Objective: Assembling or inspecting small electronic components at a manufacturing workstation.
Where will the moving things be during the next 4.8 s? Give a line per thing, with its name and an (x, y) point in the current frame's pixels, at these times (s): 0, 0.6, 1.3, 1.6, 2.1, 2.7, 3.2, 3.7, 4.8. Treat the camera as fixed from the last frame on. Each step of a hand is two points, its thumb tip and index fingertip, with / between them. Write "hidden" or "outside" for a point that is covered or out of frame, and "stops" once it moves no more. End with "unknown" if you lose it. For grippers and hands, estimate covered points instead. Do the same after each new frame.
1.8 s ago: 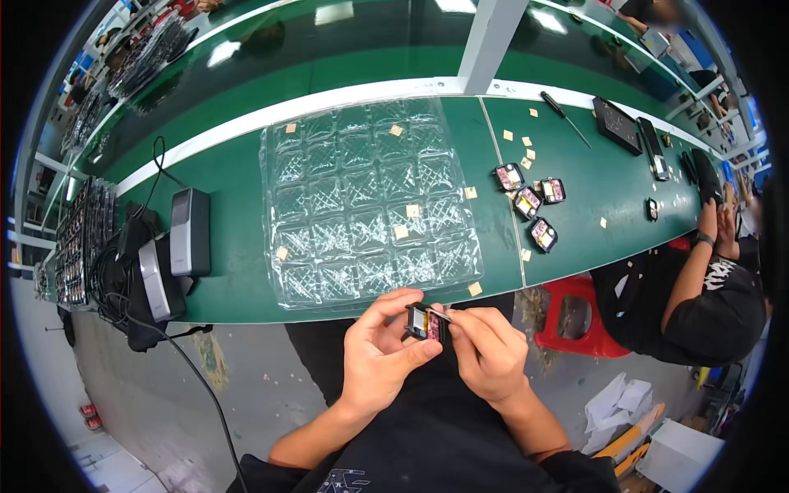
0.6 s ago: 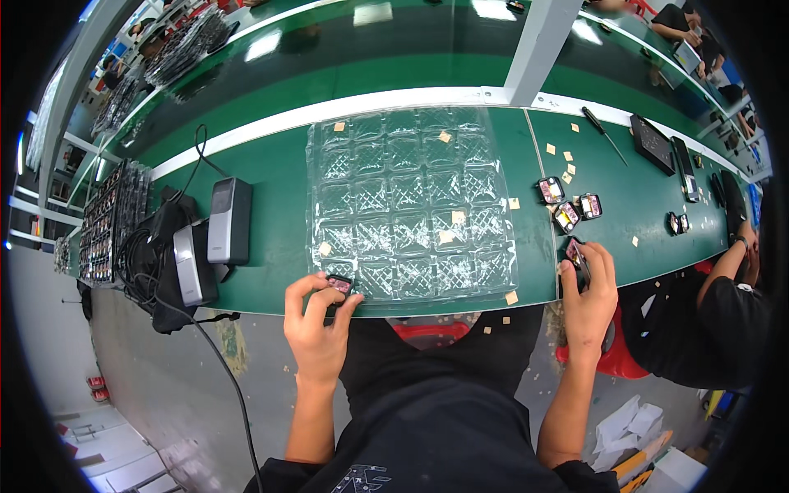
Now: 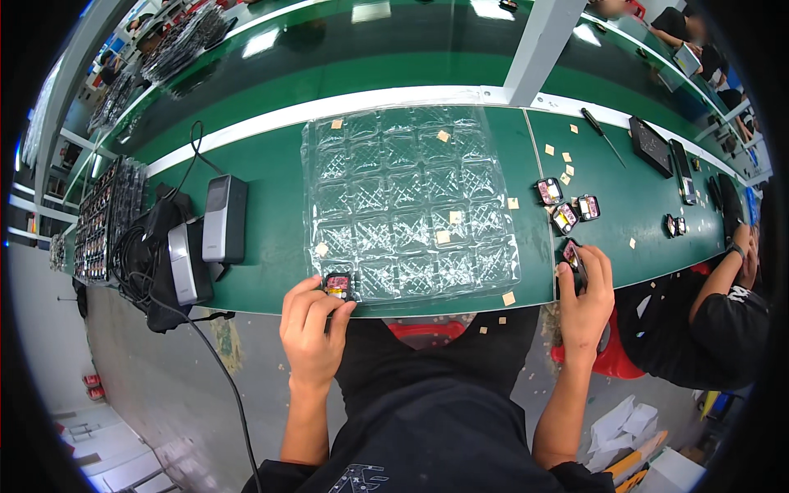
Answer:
metal tweezers: (572, 270) (556, 295) (461, 322) (456, 336) (453, 334) (452, 330) (451, 328) (454, 324) (560, 234)
black watch case with red circuit board: (572, 255) (550, 271) (433, 355) (434, 341) (436, 343) (437, 339) (436, 335) (441, 333) (378, 295)
left hand: (350, 302)/(340, 298) (342, 308)/(337, 293) (413, 364)/(449, 334) (427, 370)/(426, 309) (429, 370)/(432, 313) (438, 364)/(428, 311) (438, 360)/(429, 309) (449, 355)/(434, 306) (389, 308)/(374, 306)
right hand: (567, 266)/(580, 250) (537, 290)/(560, 266) (450, 370)/(455, 326) (472, 347)/(470, 328) (471, 346)/(467, 332) (464, 339)/(464, 326) (463, 338)/(462, 325) (465, 334)/(466, 323) (552, 240)/(562, 223)

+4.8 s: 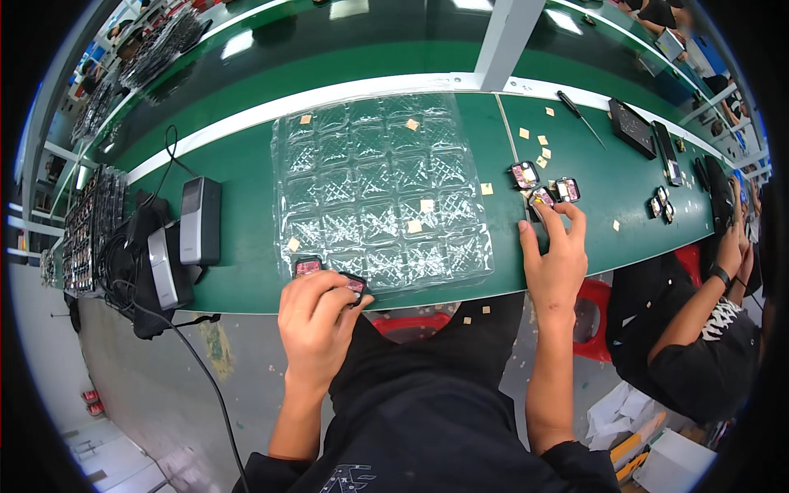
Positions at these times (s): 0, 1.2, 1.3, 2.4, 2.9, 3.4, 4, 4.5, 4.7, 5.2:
metal tweezers: (538, 218) (533, 307) (512, 326) (467, 328) (430, 322) (430, 323) (429, 319) (433, 322) (433, 323) (488, 284)
black watch case with red circuit board: (350, 288) (344, 271) stops
black watch case with red circuit board: (541, 201) (490, 277) (464, 305) (420, 346) (401, 326) (404, 331) (408, 326) (410, 329) (410, 328) (405, 341)
left hand: (364, 302)/(347, 300) (398, 333)/(389, 305) (405, 346)/(409, 306) (415, 375)/(417, 314) (395, 350)/(394, 299) (399, 353)/(398, 302) (402, 344)/(403, 301) (405, 346)/(408, 303) (406, 347)/(406, 302) (404, 366)/(399, 312)
right hand: (530, 225)/(540, 207) (479, 308)/(511, 270) (458, 338)/(484, 294) (432, 355)/(424, 327) (439, 332)/(444, 309) (446, 332)/(446, 320) (446, 328)/(445, 318) (452, 329)/(448, 321) (450, 328)/(448, 321) (492, 289)/(495, 281)

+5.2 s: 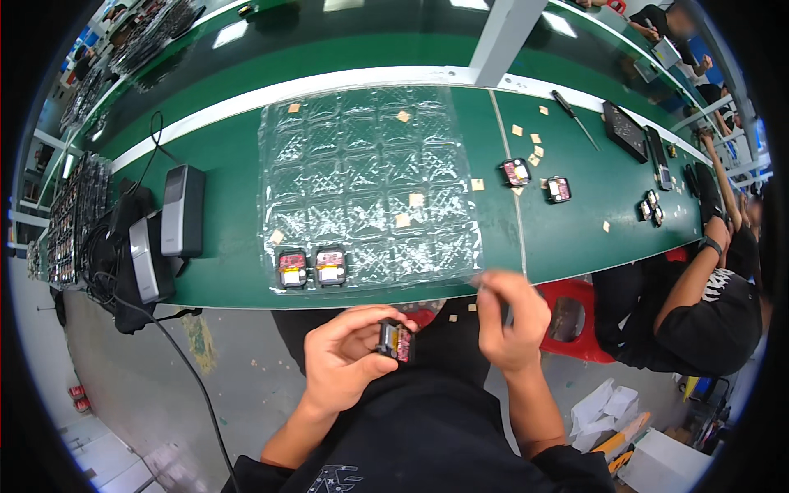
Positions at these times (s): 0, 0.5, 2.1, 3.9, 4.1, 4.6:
metal tweezers: (480, 282) (514, 214) (433, 312) (566, 206) (557, 206) (551, 221)
black watch case with red circuit board: (396, 340) (376, 267) stops
black watch case with red circuit board: (515, 173) (519, 186) (411, 320) (431, 295) (419, 268) (414, 269)
left hand: (394, 366)/(388, 309) (385, 297)/(382, 282) (411, 347)/(402, 288) (438, 318)/(426, 282) (431, 291)/(429, 268) (411, 299)/(415, 271)
right hand: (484, 287)/(487, 279) (504, 212)/(518, 199) (443, 320)/(451, 305) (553, 206)/(568, 191) (547, 204)/(565, 191) (543, 206)/(560, 193)

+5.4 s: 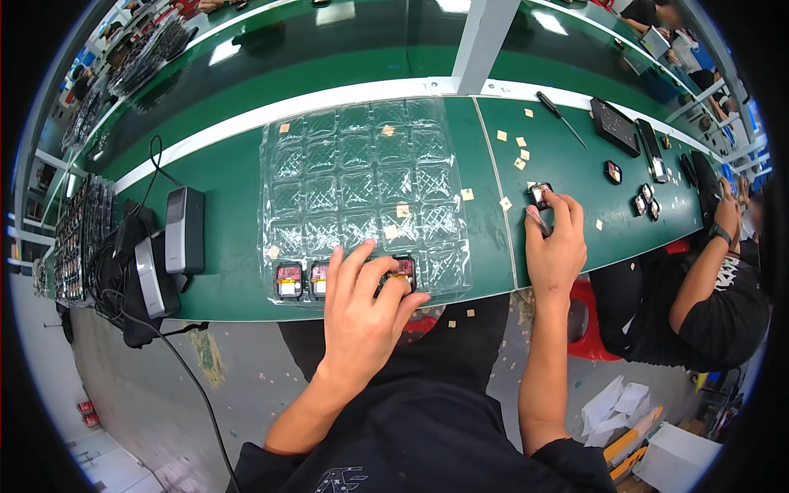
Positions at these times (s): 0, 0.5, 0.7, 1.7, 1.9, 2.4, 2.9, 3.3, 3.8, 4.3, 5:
metal tweezers: (542, 223) (542, 223) (540, 228) (449, 314) (437, 312) (433, 313) (435, 313) (448, 315) (465, 279) (454, 293) (524, 227)
black watch case with red circuit board: (541, 195) (540, 195) (533, 201) (400, 323) (403, 327) (408, 327) (411, 325) (410, 325) (459, 255) (446, 255) (454, 268)
left hand: (417, 297)/(401, 291) (416, 305)/(410, 282) (422, 304)/(417, 279) (421, 353)/(394, 289) (414, 355)/(394, 290) (424, 353)/(403, 290) (428, 349)/(411, 291) (431, 345)/(410, 295) (369, 302)/(335, 270) (265, 259)/(253, 247) (268, 256)/(259, 239)
right hand: (534, 210)/(549, 195) (535, 209)/(549, 194) (528, 213)/(546, 196) (435, 333)/(440, 293) (444, 320)/(447, 300) (448, 321)/(448, 313) (448, 320)/(449, 311) (448, 326)/(454, 310) (469, 281)/(468, 266) (480, 294)/(455, 268) (525, 231)/(516, 208)

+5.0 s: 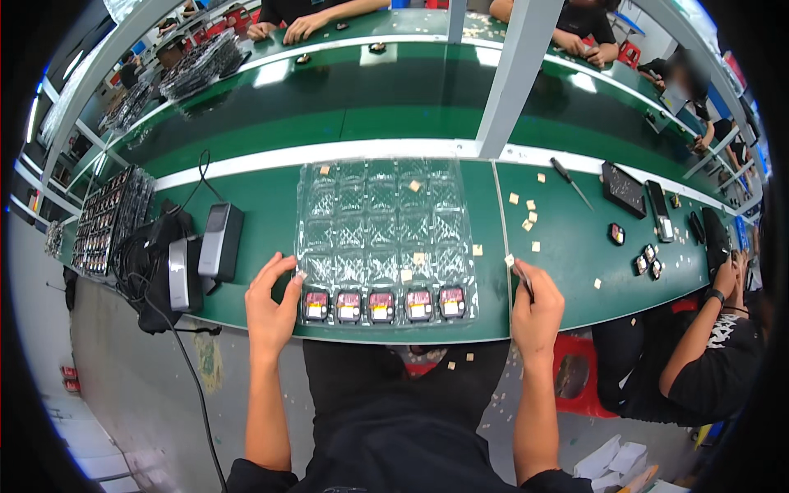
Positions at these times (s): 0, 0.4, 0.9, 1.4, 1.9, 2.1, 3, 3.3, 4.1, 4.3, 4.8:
metal tweezers: (525, 281) (521, 279) (529, 288) hidden hidden hidden (545, 311) (526, 324) (464, 360) (453, 364) (448, 360)
black watch case with red circuit board: (616, 233) (616, 233) (616, 233) (616, 233) (616, 233) (597, 224) (510, 249) stops
black watch case with red circuit board: (648, 253) (648, 253) (648, 253) (648, 253) (623, 227) (614, 218) (539, 225) stops
black watch case with red circuit board: (656, 269) (656, 269) (656, 269) (656, 269) hidden hidden (551, 292) (527, 319) (436, 356) (432, 355) (428, 359)
left hand: (295, 278)/(290, 262) (310, 152)/(312, 142) (319, 163)/(326, 147) (316, 169)/(320, 150) (320, 168)/(325, 151) (320, 169)/(325, 153) (291, 152)/(291, 132) (410, 342)/(417, 333) (434, 384)/(427, 327) (427, 379)/(427, 327) (419, 375)/(424, 332)
right hand: (525, 284)/(520, 263) (523, 283)/(517, 267) (528, 287)/(522, 270) (591, 251)/(593, 247) (635, 234)/(636, 223) (605, 235)/(604, 224) (535, 300)/(550, 290) (506, 332)/(529, 318) (456, 376)/(466, 344) (456, 372)/(462, 353) (462, 374)/(462, 357)

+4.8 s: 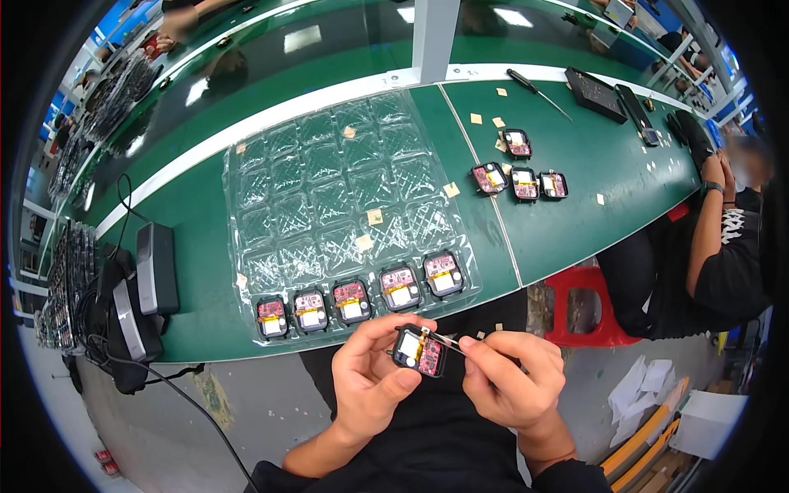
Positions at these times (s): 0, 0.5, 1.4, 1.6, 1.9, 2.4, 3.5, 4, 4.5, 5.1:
left hand: (415, 377)/(408, 313) (417, 380)/(408, 317) (424, 382)/(411, 323) (424, 381)/(410, 325) (428, 383)/(412, 327) (434, 381)/(414, 324) stops

